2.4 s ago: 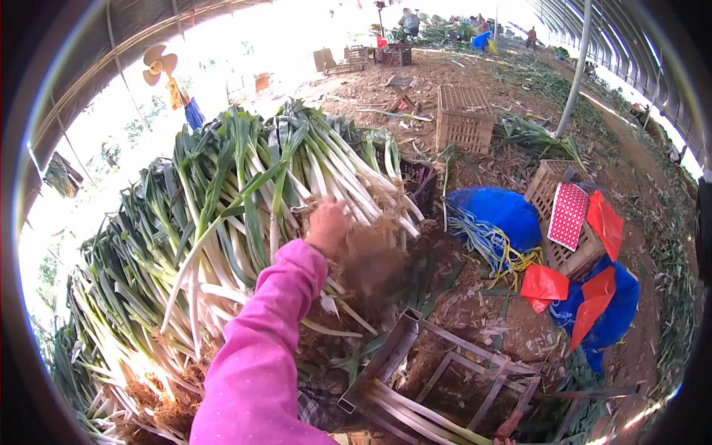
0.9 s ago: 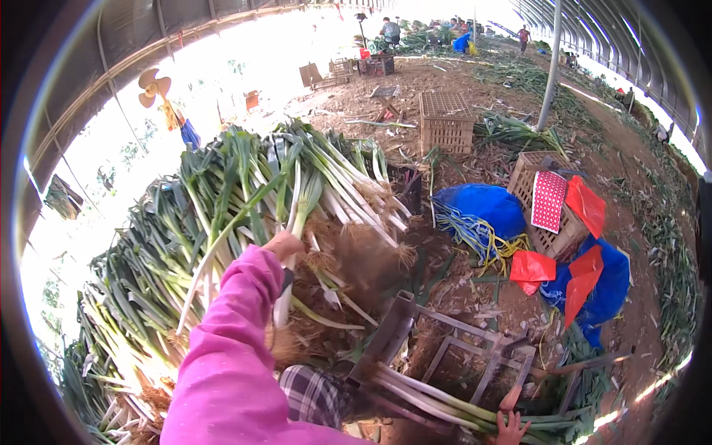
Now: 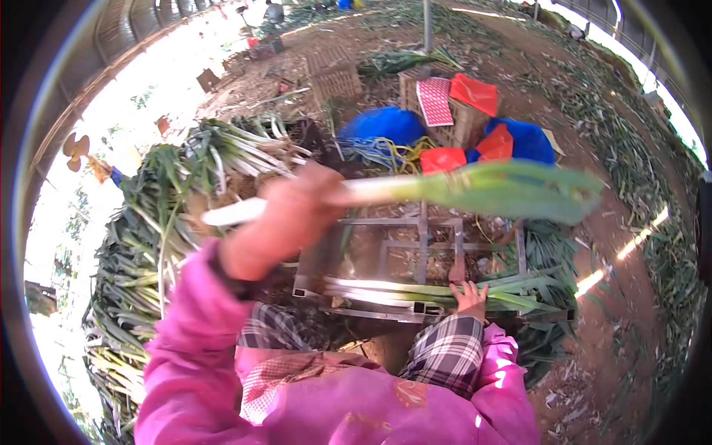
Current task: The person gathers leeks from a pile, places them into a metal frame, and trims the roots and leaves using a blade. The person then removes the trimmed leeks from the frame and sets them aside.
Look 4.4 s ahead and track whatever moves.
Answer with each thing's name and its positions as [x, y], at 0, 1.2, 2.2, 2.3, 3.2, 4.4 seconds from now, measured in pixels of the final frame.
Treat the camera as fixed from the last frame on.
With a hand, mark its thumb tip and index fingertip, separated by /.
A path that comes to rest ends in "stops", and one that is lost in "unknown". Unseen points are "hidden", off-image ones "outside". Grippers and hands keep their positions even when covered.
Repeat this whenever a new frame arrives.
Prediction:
leek with long drooping leaf: [378, 190] [423, 267] [312, 169] [292, 162] [204, 168] [204, 168]
slender leek with light green leaves: hidden hidden hidden hidden [260, 172] [184, 176]
left hand: [327, 202]/[323, 192] [398, 278]/[396, 267] [305, 192]/[295, 183] [287, 186]/[278, 181] [278, 165]/[279, 161] [164, 179]/[162, 179]
right hand: [445, 308]/[449, 282] [450, 319]/[457, 290] [455, 317]/[466, 289] [458, 318]/[468, 290] [476, 314]/[466, 297] [458, 311]/[451, 288]

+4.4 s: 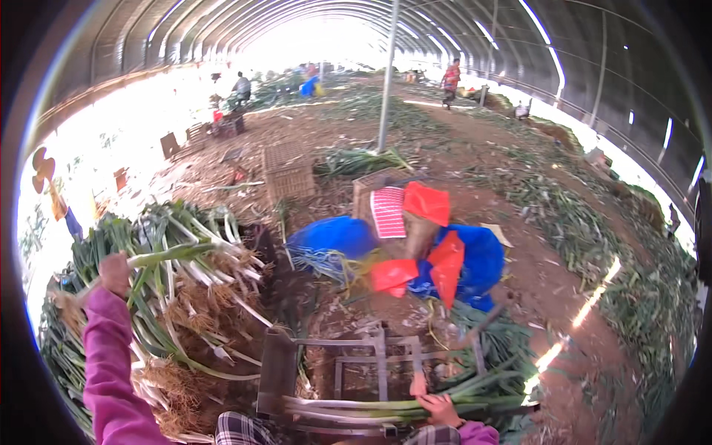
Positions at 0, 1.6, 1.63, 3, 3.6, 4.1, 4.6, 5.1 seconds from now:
slender leek with light green leaves: [145, 260] [390, 400] stops
leek with long white stalk and bushy roots: hidden hidden hidden [211, 258] [211, 294] [301, 309] [397, 296] [395, 383]
left hand: [124, 258]/[123, 257] [359, 397]/[352, 397] [357, 397]/[352, 397] [228, 269]/[228, 274] [240, 329]/[243, 328] [318, 319]/[314, 320] [381, 368]/[380, 339] [358, 387]/[362, 374]
right hand: [425, 415]/[418, 396] [446, 396]/[454, 383] [448, 393]/[455, 382] [428, 426]/[427, 395] [414, 423]/[412, 391] [422, 412]/[422, 389] [411, 418]/[411, 388] [410, 423]/[409, 392]

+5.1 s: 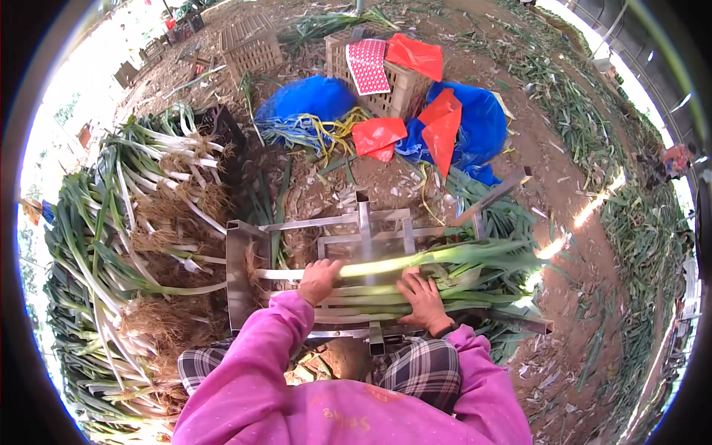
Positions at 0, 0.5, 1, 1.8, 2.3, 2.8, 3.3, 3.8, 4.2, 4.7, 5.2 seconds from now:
leek with long white stalk and bushy roots: [384, 266] [374, 281] [363, 287] [370, 284] [370, 284] [370, 284] [370, 284] [370, 284] hidden hidden hidden
thick leek with blue-green leaves: hidden hidden hidden [153, 175] [147, 183] [337, 200] [392, 263] [378, 252] [384, 271] stops
left hand: [340, 278]/[343, 261] [349, 284]/[344, 275] [315, 279]/[312, 283] [175, 176]/[181, 181] [159, 175]/[167, 176] [384, 360]/[380, 293] [349, 289]/[353, 277] [353, 262]/[343, 242] [348, 274]/[339, 275] stops
right hand: [401, 318]/[398, 280] [404, 280]/[405, 263] [406, 320]/[401, 271] [417, 320]/[409, 274] [406, 314]/[401, 272] [402, 307]/[396, 264] [404, 311]/[397, 268] [406, 317]/[399, 272] [404, 304]/[407, 273] [512, 245]/[513, 249] [466, 223]/[459, 215]

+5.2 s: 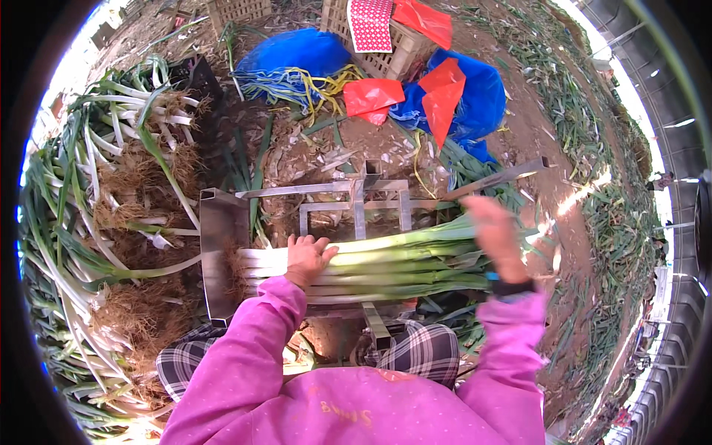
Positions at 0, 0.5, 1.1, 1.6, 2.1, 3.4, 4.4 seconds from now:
thick leek with blue-green leaves: [373, 244] [346, 250] [346, 250] [346, 250] [346, 250] hidden hidden
leek with straight white stalk: hidden hidden [106, 140] [120, 139] [132, 143] [388, 266] [341, 273]
thin leek with bent leaf: [167, 172] [167, 172] [167, 172] [167, 172] hidden hidden [157, 148]
left hand: [334, 247]/[325, 241] [324, 245]/[318, 234] [166, 140]/[164, 136] [161, 176]/[156, 159] [151, 152]/[157, 153] [309, 282]/[308, 276] [174, 120]/[164, 122]
right hand: [476, 206]/[468, 197] [411, 249]/[411, 233] [412, 269]/[417, 244] [411, 268]/[417, 247] [404, 264]/[409, 241] [458, 281]/[460, 274] [410, 298]/[410, 251]

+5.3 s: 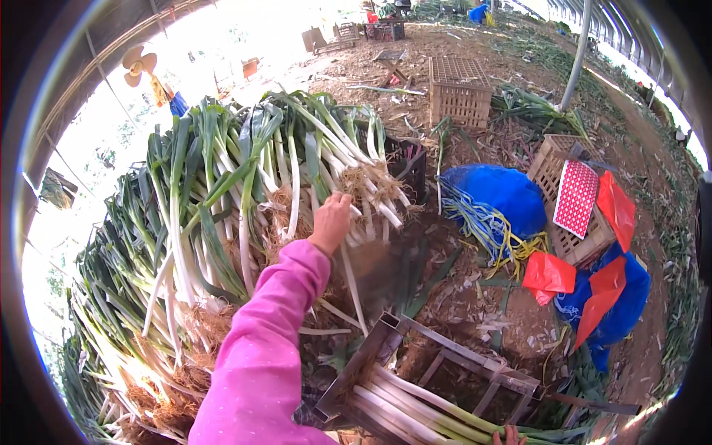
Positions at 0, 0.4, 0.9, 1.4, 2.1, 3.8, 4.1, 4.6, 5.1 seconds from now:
long leek with pale-tipped leaf: hidden hidden [323, 207] [314, 198] [300, 173] hidden [507, 424] [490, 401] [476, 402]
left hand: [347, 210]/[351, 196] [339, 209]/[342, 201] [333, 261]/[338, 253] [311, 211]/[311, 213] [301, 117]/[298, 111] unknown

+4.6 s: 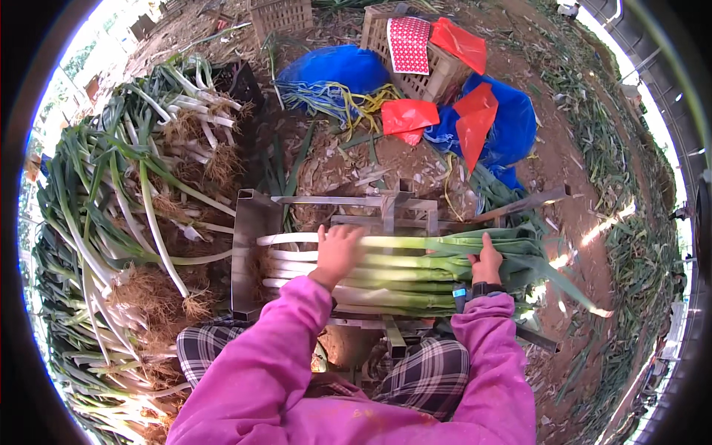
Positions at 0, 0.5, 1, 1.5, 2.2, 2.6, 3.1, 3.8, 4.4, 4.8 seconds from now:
long leek with pale-tipped leaf: [395, 241] [383, 249] [362, 254] [352, 256] [352, 256] [352, 256] [352, 256] [352, 256] hidden hidden
curved leek with spreading leaves: [150, 211] [150, 211] [150, 211] [150, 211] [150, 211] [158, 225] hidden hidden [141, 214] [141, 214]
thick leek with forked leaves: hidden hidden hidden [139, 99] [165, 124] [173, 106] [173, 106] [190, 146] [440, 173] [447, 251]
left hand: [365, 244]/[362, 229] [353, 250]/[351, 243] [318, 246]/[312, 249] [249, 150]/[247, 146] [195, 160]/[196, 157] [151, 167]/[151, 168] [163, 149]/[160, 151] [194, 134]/[201, 136] [441, 200]/[451, 169] [420, 280]/[432, 255]
right hand: [485, 229]/[482, 236] [431, 262]/[432, 243] [411, 276]/[419, 249] [416, 287]/[423, 256] [422, 288]/[428, 262] [422, 290]/[428, 263] [421, 289]/[428, 262] [420, 287]/[426, 258] [404, 275]/[411, 245] [402, 277]/[411, 250]

